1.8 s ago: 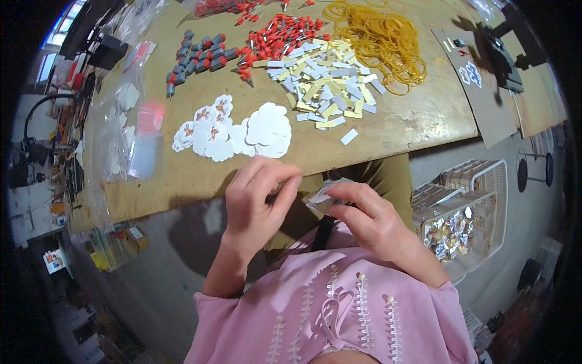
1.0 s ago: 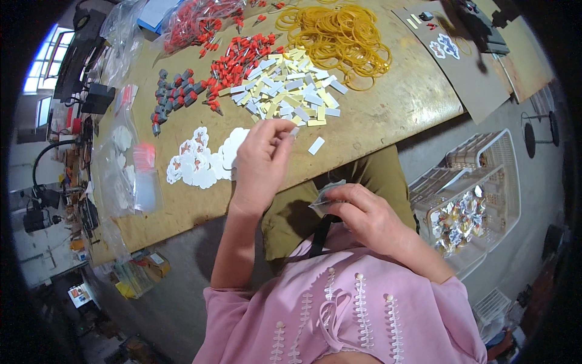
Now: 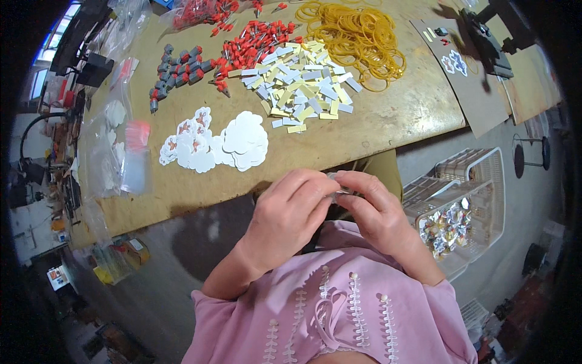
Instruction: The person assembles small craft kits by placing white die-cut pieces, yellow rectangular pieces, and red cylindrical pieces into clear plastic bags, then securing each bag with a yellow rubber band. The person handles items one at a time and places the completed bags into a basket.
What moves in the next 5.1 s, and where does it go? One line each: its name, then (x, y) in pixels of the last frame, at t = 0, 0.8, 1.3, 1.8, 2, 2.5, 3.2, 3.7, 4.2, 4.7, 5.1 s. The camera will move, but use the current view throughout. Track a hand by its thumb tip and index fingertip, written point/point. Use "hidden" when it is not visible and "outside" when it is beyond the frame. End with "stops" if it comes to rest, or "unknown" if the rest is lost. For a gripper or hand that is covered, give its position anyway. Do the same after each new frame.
small clear zip bag: (337, 188) (322, 195) (333, 188) (329, 195) (329, 189) (345, 190) (352, 188) (350, 189) (348, 190) stops
red-capped metal pins: (221, 86) (221, 86) (221, 93) (321, 192) hidden hidden hidden hidden hidden hidden hidden
yellow rubber bands: hidden hidden hidden hidden hidden (370, 79) (378, 126) (378, 126) (378, 126) (383, 112) (383, 110)
yellow rubber band: hidden hidden hidden hidden hidden hidden (370, 59) (349, 21) (367, 55) (378, 106) (382, 108)
left hand: (325, 196)/(333, 189) (285, 172)/(290, 159) (229, 93)/(231, 85) (312, 205)/(321, 187) (325, 211)/(326, 196) (356, 87)/(349, 80) (363, 63)/(367, 55) (347, 13)/(348, 13) (358, 52)/(360, 50) (376, 125)/(375, 108) (368, 115)/(368, 111)
right hand: (343, 209)/(343, 194) (344, 214)/(338, 203) (353, 207)/(346, 196) (343, 214)/(341, 199) (342, 216)/(339, 201) (362, 209)/(360, 199) (366, 206)/(365, 198) (361, 209)/(365, 197) (354, 218)/(363, 200) (362, 209)/(361, 200) (365, 209)/(363, 201)

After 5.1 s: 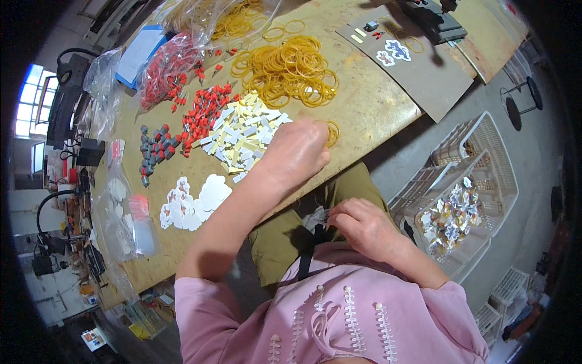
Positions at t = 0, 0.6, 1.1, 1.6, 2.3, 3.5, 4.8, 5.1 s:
small clear zip bag: (316, 219) (311, 208) (302, 220) (297, 233) (296, 247) (297, 240) (291, 234) (290, 232)
yellow rubber bands: (330, 134) (306, 162) (305, 217) (295, 234) (297, 245) hidden hidden hidden
yellow rubber band: (330, 132) (307, 159) (306, 217) (297, 232) hidden hidden hidden hidden
left hand: (319, 143)/(317, 140) (294, 168)/(290, 163) (290, 229)/(292, 224) (283, 262)/(286, 236) (294, 261)/(287, 248) (293, 258)/(292, 238) (286, 238)/(283, 233) (278, 235)/(277, 233)
right hand: (341, 230)/(335, 224) (333, 222)/(323, 214) (318, 233)/(302, 225) (313, 246)/(300, 238) (309, 258)/(295, 250) (312, 245)/(302, 242) (306, 232)/(297, 226) (306, 224)/(303, 218)

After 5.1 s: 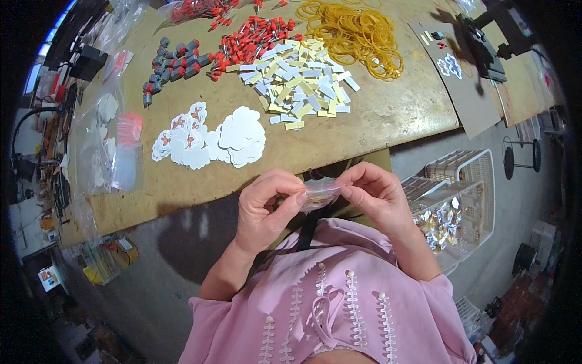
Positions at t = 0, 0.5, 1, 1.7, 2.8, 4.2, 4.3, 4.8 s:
small clear zip bag: (319, 195) (322, 204) (412, 179) hidden hidden hidden hidden hidden
small clear zip bag: hidden hidden hidden (129, 162) (293, 198) (311, 194) (313, 194) (298, 217)
left hand: (304, 195)/(302, 193) (325, 197)/(320, 195) (246, 184)/(243, 186) (152, 169)/(148, 167) (278, 214)/(289, 204) (294, 201)/(296, 199) (301, 216)/(305, 211) (274, 221)/(275, 215)
right hand: (340, 190)/(338, 184) (337, 197)/(332, 191) (429, 162)/(428, 162) (423, 176)/(422, 175) (310, 208)/(306, 215) (310, 205)/(318, 216) (318, 197)/(321, 208) (323, 222)/(308, 215)

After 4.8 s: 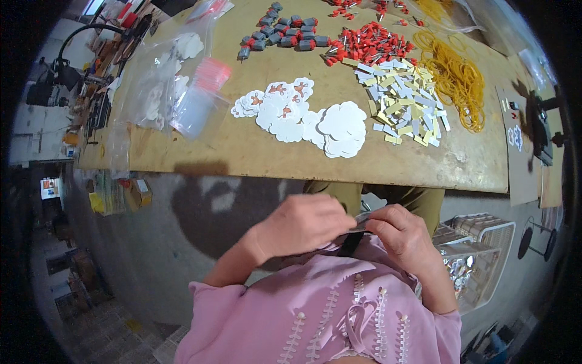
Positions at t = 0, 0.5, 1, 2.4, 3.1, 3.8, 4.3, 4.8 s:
small clear zip bag: (360, 223) (367, 220) (364, 206) (360, 211) (377, 210) (369, 216) (373, 212) (364, 214)
white die-cut sticker with orange figure: hidden (286, 125) (315, 170) hidden hidden hidden hidden hidden
white die-cut sticker with blue figure: hidden hidden hidden (339, 130) (369, 198) hidden hidden hidden
left hand: (337, 219)/(343, 214) (289, 137)/(284, 124) (306, 171)/(305, 165) (327, 135)/(329, 123) (355, 197)/(361, 177) (348, 221)/(366, 212) (356, 212)/(366, 204) (351, 218)/(362, 210)
right hand: (377, 235)/(369, 224) (382, 234)/(375, 223) (376, 228)/(371, 213) (371, 231)/(368, 217) (372, 228)/(370, 211) (361, 235)/(359, 221) (367, 230)/(364, 216) (363, 233)/(359, 218)

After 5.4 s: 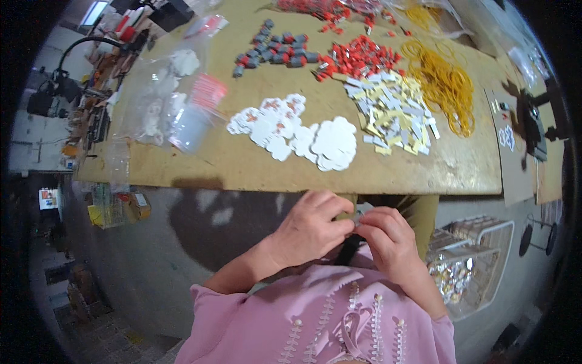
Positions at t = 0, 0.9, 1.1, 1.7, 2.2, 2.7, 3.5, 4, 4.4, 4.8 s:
small clear zip bag: (358, 219) (373, 210) (375, 209) (366, 210) (371, 213) (379, 207) (392, 213) (385, 233) (384, 233) (393, 227)
gray and red cylindrical piece: (238, 70) (297, 104) (373, 211) (368, 210) hidden hidden (400, 221) (390, 232) (385, 232) hidden
red-capped metal pins: hidden hidden hidden (323, 75) (318, 70) (305, 89) (410, 204) hidden hidden hidden
red-capped metal pin: hidden hidden hidden hidden (320, 75) (331, 88) stops
left hand: (342, 232)/(345, 225) (290, 112)/(285, 96) (359, 215)/(366, 202) (342, 196)/(348, 189) (305, 80)/(309, 66) (303, 92)/(305, 86) (355, 207)/(362, 185) (366, 203)/(383, 197) (369, 223)/(383, 209) (369, 215)/(380, 208)
right hand: (366, 239)/(359, 227) (382, 236)/(380, 219) (374, 236)/(373, 221) (371, 239)/(371, 225) (377, 238)/(375, 226) (383, 233)/(383, 219) (392, 244)/(400, 230) (390, 268)/(393, 266) (388, 265)/(391, 256) (402, 252)/(407, 246)

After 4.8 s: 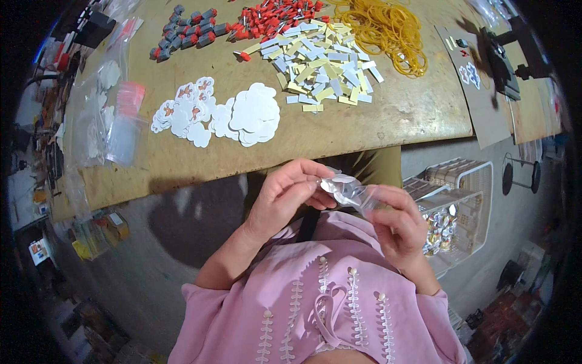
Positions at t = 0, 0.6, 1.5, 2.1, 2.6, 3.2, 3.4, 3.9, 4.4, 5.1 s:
small clear zip bag: (348, 193) (358, 182) (342, 185) (341, 184) (354, 178) (349, 178) (344, 180) (355, 182) (352, 181) (346, 178)
yellow rectangular adhesive strip: (312, 107) (312, 107) (312, 107) (316, 133) hidden hidden hidden hidden hidden hidden
yellow rectangular adhesive strip: hidden hidden (323, 102) (313, 128) hidden hidden hidden hidden hidden hidden
yellow rubber bands: hidden hidden hidden hidden hidden hidden (415, 64) (406, 89) (396, 100) (390, 127)
pair of yellow rubber bands: hidden hidden hidden hidden hidden hidden (422, 64) (413, 75) (406, 89) (406, 89)
left hand: (317, 185)/(329, 174) (302, 158)/(305, 149) (315, 106)/(315, 96) (309, 136)/(310, 122) (334, 184)/(337, 173) (324, 173)/(333, 163) (348, 135)/(360, 125) (384, 102)/(386, 92) (371, 106)/(368, 103) (360, 128)/(363, 122)
right hand: (365, 219)/(367, 212) (371, 208)/(369, 195) (355, 213)/(353, 196) (355, 211)/(352, 195) (350, 204)/(352, 189) (355, 208)/(357, 194) (355, 209)/(359, 195) (365, 211)/(368, 197) (361, 208)/(364, 193) (358, 206)/(360, 192)

